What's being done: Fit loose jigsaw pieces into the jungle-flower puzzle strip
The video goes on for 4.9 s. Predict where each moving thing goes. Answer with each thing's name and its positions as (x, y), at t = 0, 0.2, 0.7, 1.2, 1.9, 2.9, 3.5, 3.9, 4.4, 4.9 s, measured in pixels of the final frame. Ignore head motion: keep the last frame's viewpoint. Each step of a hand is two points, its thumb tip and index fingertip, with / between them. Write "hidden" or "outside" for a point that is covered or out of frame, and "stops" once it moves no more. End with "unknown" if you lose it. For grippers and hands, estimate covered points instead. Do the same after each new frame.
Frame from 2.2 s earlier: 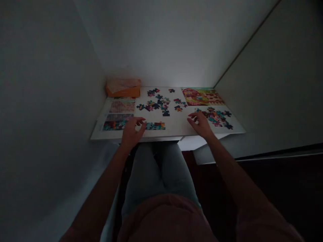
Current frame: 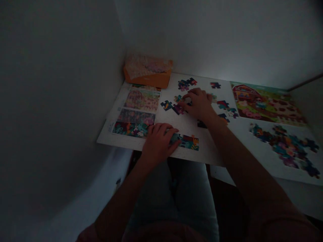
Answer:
teal and purple jigsaw piece: (233, 113) (233, 113) (233, 113) hidden hidden hidden (230, 111) (231, 111) (232, 125) (214, 132)
left hand: (177, 138)/(176, 131) (178, 140)/(177, 132) (177, 140)/(178, 132) (175, 138)/(180, 133) (186, 97)/(187, 92) (170, 138)/(180, 116) (174, 135)/(173, 121) (176, 135)/(173, 121) stops
right hand: (178, 102)/(181, 99) (175, 101)/(180, 99) (181, 104)/(184, 97) (216, 98)/(211, 100) (207, 107)/(202, 99) (240, 89)/(228, 86) (224, 115)/(223, 110) (225, 115)/(227, 111) (233, 122)/(236, 119) (214, 131)/(214, 127)

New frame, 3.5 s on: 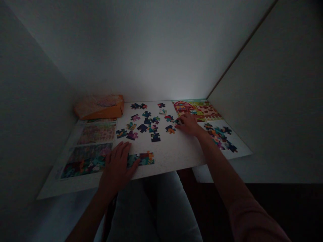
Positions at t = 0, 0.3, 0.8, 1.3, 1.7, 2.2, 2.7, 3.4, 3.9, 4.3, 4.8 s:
teal and purple jigsaw piece: (179, 122) (179, 123) (175, 138) (164, 149) (167, 145) (167, 148) (171, 151) stops
teal leafy jigsaw piece: (153, 128) (153, 128) (153, 128) (153, 128) (153, 128) (153, 128) (153, 128) (153, 128) (156, 129) (155, 127) (161, 153)
right hand: (176, 126)/(175, 122) (176, 126)/(176, 122) (174, 132)/(177, 129) (164, 144)/(164, 140) (171, 141)/(169, 139) (169, 147)/(168, 143) (174, 152)/(171, 147) (160, 130)/(157, 127) (157, 129)/(155, 125) (155, 129)/(158, 125) (161, 154)/(159, 149)

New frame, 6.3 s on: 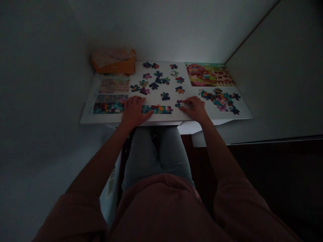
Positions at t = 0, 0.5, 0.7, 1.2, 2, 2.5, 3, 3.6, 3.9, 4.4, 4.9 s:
teal and purple jigsaw piece: (179, 104) (177, 107) (175, 109) (175, 108) (174, 109) (171, 108) stops
dark navy and green jigsaw piece: (166, 97) (166, 97) (166, 97) (166, 97) (166, 97) (166, 97) (166, 97) (165, 98) (168, 94) (176, 85) (178, 90)
left hand: (150, 110)/(146, 99) (167, 120)/(168, 112) (170, 123)/(170, 109) (168, 123)/(171, 108) (170, 124)/(169, 107) (146, 110)/(142, 99) (145, 110)/(143, 100) (148, 110)/(145, 98) (151, 111)/(146, 98) (148, 110)/(145, 98) (145, 109)/(141, 97)
right hand: (181, 108)/(182, 103) (178, 110)/(179, 108) (177, 113)/(176, 112) (175, 112)/(172, 111) (176, 112)/(172, 110) (176, 112)/(172, 105) (179, 105)/(177, 101) (168, 102)/(168, 96) (169, 97)/(172, 95) (176, 87)/(181, 88) (177, 95)/(180, 89)

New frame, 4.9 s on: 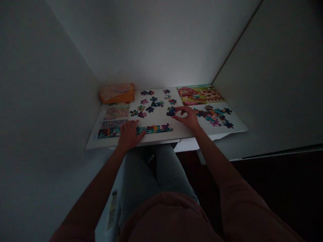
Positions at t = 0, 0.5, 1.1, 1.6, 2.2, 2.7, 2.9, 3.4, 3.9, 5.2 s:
dark navy and green jigsaw piece: (171, 112) (181, 119) (179, 119) (169, 115) (166, 113) stops
white flower jigsaw piece: (168, 97) (168, 97) (168, 97) (168, 97) (168, 99) (170, 107) (174, 125) (175, 127) (173, 126) (172, 127)
right hand: (171, 115)/(174, 110) (181, 122)/(182, 117) (180, 122)/(179, 118) (172, 120)/(168, 116) (166, 101)/(168, 98) (171, 106)/(174, 104) (178, 123)/(177, 121) (176, 130)/(175, 125) (175, 129)/(173, 127) (178, 128)/(176, 122)

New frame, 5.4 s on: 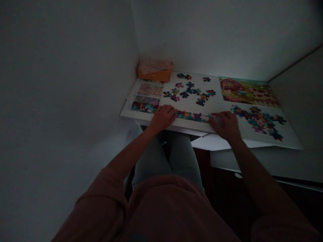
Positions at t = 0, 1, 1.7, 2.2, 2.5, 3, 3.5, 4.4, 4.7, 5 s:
yellow-green jigsaw piece: (175, 91) (175, 91) (193, 103) (208, 113) (217, 119) (215, 114) (217, 113) (217, 119) stops
left hand: (175, 115)/(178, 111) (186, 122)/(184, 107) (178, 93)/(174, 88) (208, 111)/(205, 110) (214, 118)/(212, 113) (181, 108)/(178, 100) (181, 122)/(182, 110) (181, 125)/(184, 114) (185, 125)/(184, 115) (186, 126)/(185, 115)
right hand: (211, 120)/(209, 115) (212, 119)/(212, 114) (211, 119)/(210, 114) (208, 123)/(214, 113) (212, 123)/(214, 115) (213, 119)/(216, 108) (213, 117)/(218, 106) (216, 125)/(216, 113) (216, 124)/(211, 120) (216, 123)/(209, 119)

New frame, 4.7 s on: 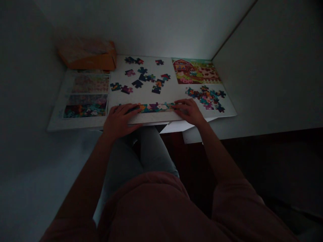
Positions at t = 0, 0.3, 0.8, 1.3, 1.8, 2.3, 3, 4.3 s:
left hand: (143, 122)/(142, 110) (144, 122)/(143, 109) (142, 125)/(143, 110) (142, 124)/(135, 104) (141, 125)/(140, 107) (140, 128)/(139, 108) (139, 127)/(139, 108) (136, 123)/(140, 101)
right hand: (175, 111)/(170, 108) (175, 110)/(169, 108) (175, 113)/(172, 112) (177, 108)/(176, 102) (179, 103)/(179, 102) (156, 96)/(159, 91) (161, 86)/(167, 86) (156, 87)/(162, 85)

